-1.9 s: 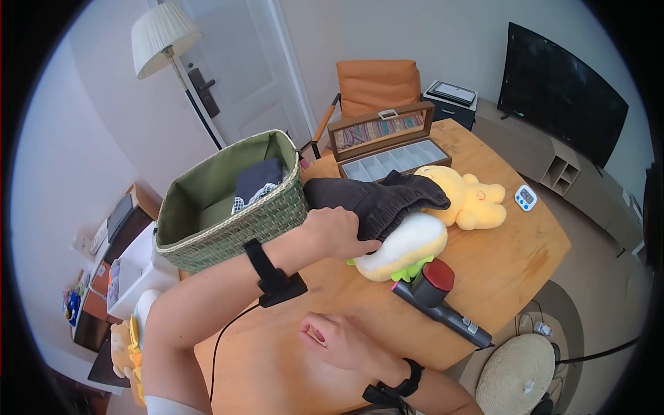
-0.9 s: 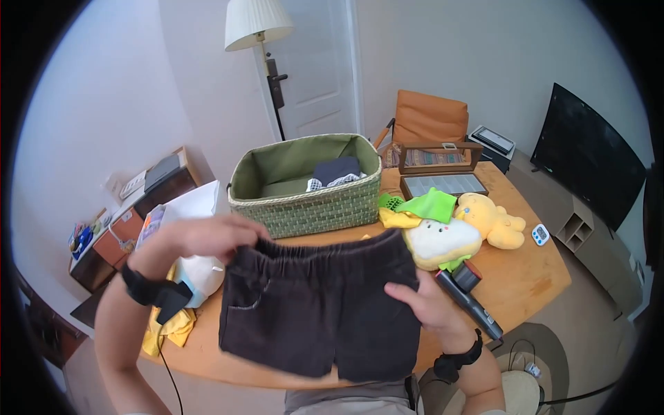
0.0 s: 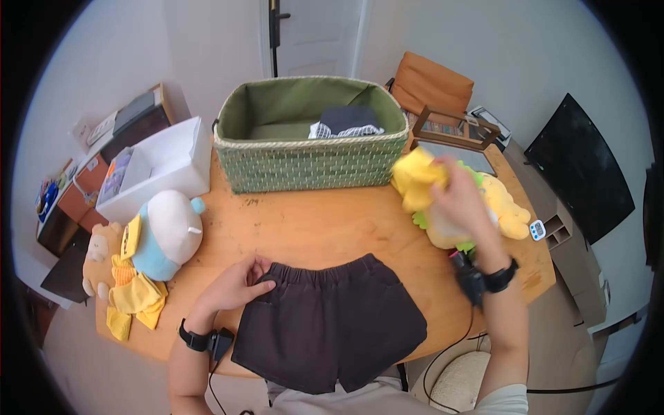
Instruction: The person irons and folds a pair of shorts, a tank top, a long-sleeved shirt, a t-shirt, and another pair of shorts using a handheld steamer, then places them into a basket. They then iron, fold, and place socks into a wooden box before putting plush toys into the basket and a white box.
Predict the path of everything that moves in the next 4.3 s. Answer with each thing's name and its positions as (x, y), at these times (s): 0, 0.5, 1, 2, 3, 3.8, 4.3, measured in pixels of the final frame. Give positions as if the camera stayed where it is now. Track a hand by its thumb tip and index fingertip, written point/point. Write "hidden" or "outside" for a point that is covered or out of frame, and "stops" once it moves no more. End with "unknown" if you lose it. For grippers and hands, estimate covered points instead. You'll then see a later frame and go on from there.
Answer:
black shorts: (327, 324) (326, 325) (330, 277) (309, 278) stops
gray and pink handheld steamer: (462, 266) (462, 266) (462, 266) (470, 271) (361, 306) (351, 292) (337, 255)
plain yellow sock: (417, 171) (450, 154) stops
left hand: (273, 287)/(269, 273) (275, 287)/(277, 265) (290, 285)/(291, 252) (241, 271)/(232, 261) (298, 339)/(286, 335) (307, 349)/(320, 337) (306, 348)/(319, 336)
right hand: (436, 186)/(437, 167) (374, 269)/(381, 245) (395, 276)/(399, 243) (473, 300)/(485, 282) (372, 355)/(370, 321) (356, 335)/(357, 312) (338, 295)/(342, 279)

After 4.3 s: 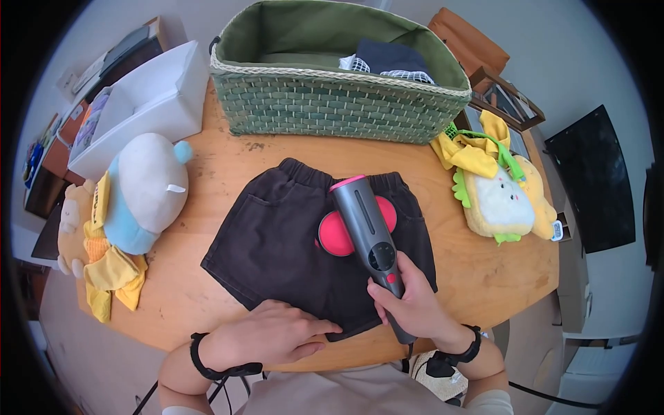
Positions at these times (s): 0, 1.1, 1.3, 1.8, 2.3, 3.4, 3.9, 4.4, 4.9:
gray and pink handheld steamer: (364, 228) (380, 171) (417, 200) (425, 259) (396, 216) (383, 165) (380, 191) (365, 223) (373, 303)
left hand: (320, 347)/(334, 330) (324, 349)/(338, 330) (319, 344)/(331, 321) (273, 269)/(248, 226) (319, 333)/(334, 313) (319, 336)/(334, 315) (313, 322)/(306, 300) (288, 275)/(281, 224) (288, 276)/(281, 226)
right hand: (367, 289)/(372, 265) (374, 219)/(379, 203) (408, 263)/(415, 236) (422, 314)/(427, 290) (395, 269)/(400, 251) (378, 209)/(385, 196) (382, 251)/(385, 228) (374, 285)/(377, 257) (396, 355)/(393, 320)

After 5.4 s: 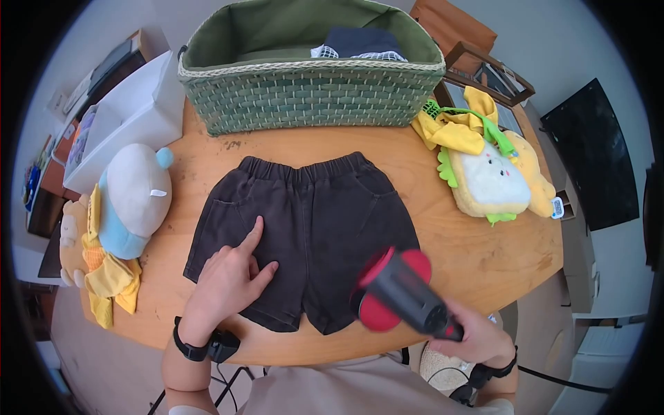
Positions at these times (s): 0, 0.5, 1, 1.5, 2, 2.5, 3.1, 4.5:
black shorts: (306, 239) (306, 239) (306, 239) (306, 239) (301, 223) (379, 245) (359, 239) (359, 239)
gray and pink handheld steamer: (403, 294) (404, 224) (425, 275) (467, 283) (501, 302) (529, 323) (438, 264) (307, 163)
left hand: (268, 269)/(258, 220) (270, 270)/(258, 223) (272, 269)/(259, 222) (296, 271)/(284, 235) (407, 245)/(412, 233) (468, 309)/(477, 297) (339, 306)/(332, 287) (322, 335)/(306, 320)
right hand: (427, 346)/(422, 306) (418, 280)/(417, 253) (442, 327)/(438, 301) (475, 339)/(465, 310) (503, 343)/(488, 319) (519, 338)/(509, 302) (445, 324)/(444, 291) (320, 219)/(322, 195)

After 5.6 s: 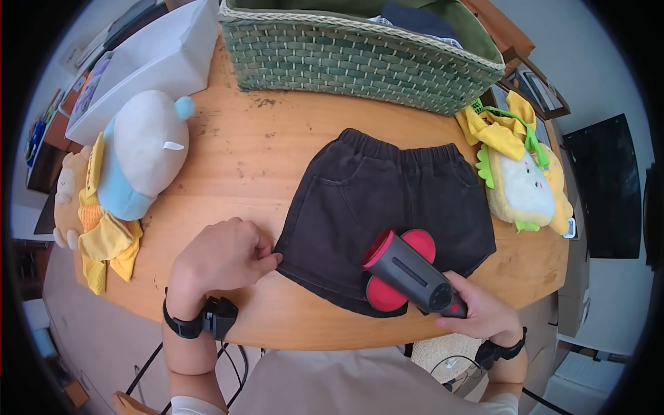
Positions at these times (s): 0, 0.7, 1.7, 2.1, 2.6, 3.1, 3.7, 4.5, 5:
black shorts: (389, 216) (389, 216) (389, 216) (394, 222) (387, 228) (430, 223) (425, 228) (412, 236) (414, 243)
gray and pink handheld steamer: (407, 273) (302, 235) (434, 328) (497, 290) (499, 277) (516, 277) (553, 284) (535, 252) (533, 261)
left hand: (274, 261)/(257, 269) (237, 222)/(229, 233) (283, 262)/(256, 265) (285, 255)/(268, 260) (261, 205)/(284, 177) (448, 294)/(449, 267) (403, 303)/(428, 253) (326, 322)/(361, 299) (335, 318)/(356, 308)
right hand: (435, 326)/(428, 290) (347, 298)/(335, 255) (457, 370)/(451, 334) (505, 342)/(487, 310) (507, 330)/(488, 299) (510, 330)/(500, 295) (528, 307)/(539, 295) (521, 277)/(545, 265) (464, 307)/(471, 281)

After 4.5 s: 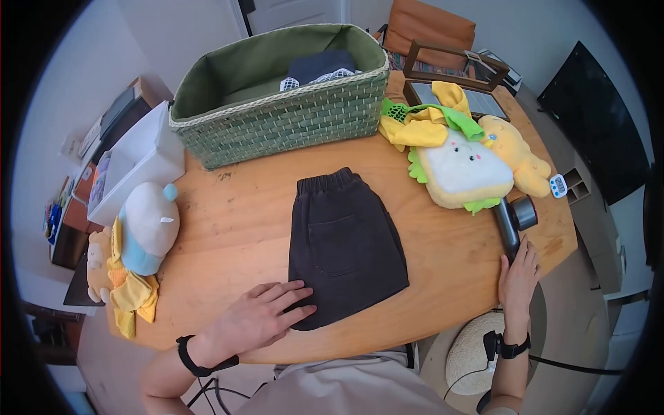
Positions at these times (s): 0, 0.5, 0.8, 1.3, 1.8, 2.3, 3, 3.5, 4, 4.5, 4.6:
black shorts: (344, 249) (345, 254) (327, 278) (312, 280) (322, 270) (320, 264) (233, 45) (321, 65) (333, 68) (320, 69) (320, 69)
left hand: (288, 332)/(312, 310) (292, 327)/(305, 316) (281, 347)/(294, 338) (252, 282)/(262, 266) (312, 315)/(323, 268) (293, 267)/(308, 244) (223, 28)/(225, 30) (318, 75)/(315, 58) (329, 78)/(340, 57) (378, 133)/(384, 113) (355, 222)/(351, 214)
right hand: (508, 257)/(529, 235) (428, 304)/(421, 276) (400, 311)/(369, 291) (373, 283)/(376, 274) (362, 256)/(359, 232) (361, 279)/(347, 230) (365, 245)/(365, 225) (372, 248)/(372, 230) (372, 262)/(371, 250) (386, 231)/(402, 253) (388, 231)/(411, 253)

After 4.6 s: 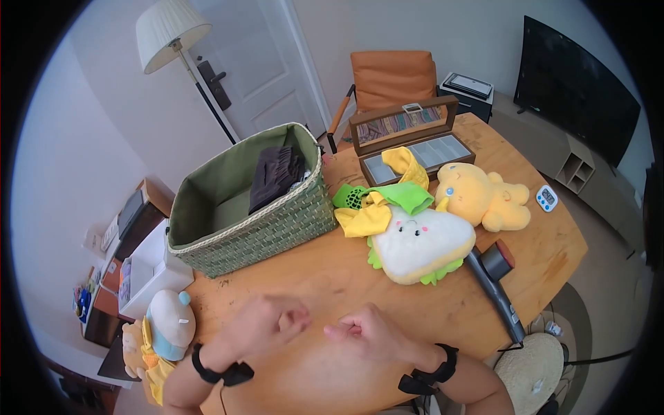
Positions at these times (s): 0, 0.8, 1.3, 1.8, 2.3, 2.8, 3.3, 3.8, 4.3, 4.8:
green socks with black grid: (397, 196) (397, 196) (397, 196) (397, 196) (367, 186) (374, 177) (392, 196) (339, 197) stops
yellow sock with lettering: (358, 222) (358, 222) (358, 222) (358, 222) (358, 222) (362, 206) (360, 194) (368, 204) (312, 134) (259, 325)
yellow sock with lettering: hidden hidden hidden hidden hidden hidden hidden hidden (340, 144) (264, 356)
left hand: (303, 323)/(300, 317) (262, 353)/(262, 359) (258, 354)/(260, 357) (259, 355)/(263, 357) (259, 358)/(263, 357) (258, 359)/(263, 357) (257, 359)/(263, 357) (259, 360)/(263, 357) (261, 360)/(264, 358) (246, 356)/(259, 336)
right hand: (327, 328)/(362, 338) (336, 314)/(342, 313) (343, 300)/(347, 300) (364, 239)/(363, 212) (367, 220)/(388, 180) (379, 202)/(396, 186) (388, 163)/(387, 155) (406, 193)/(402, 189) (343, 118)/(351, 116) (255, 297)/(276, 301)

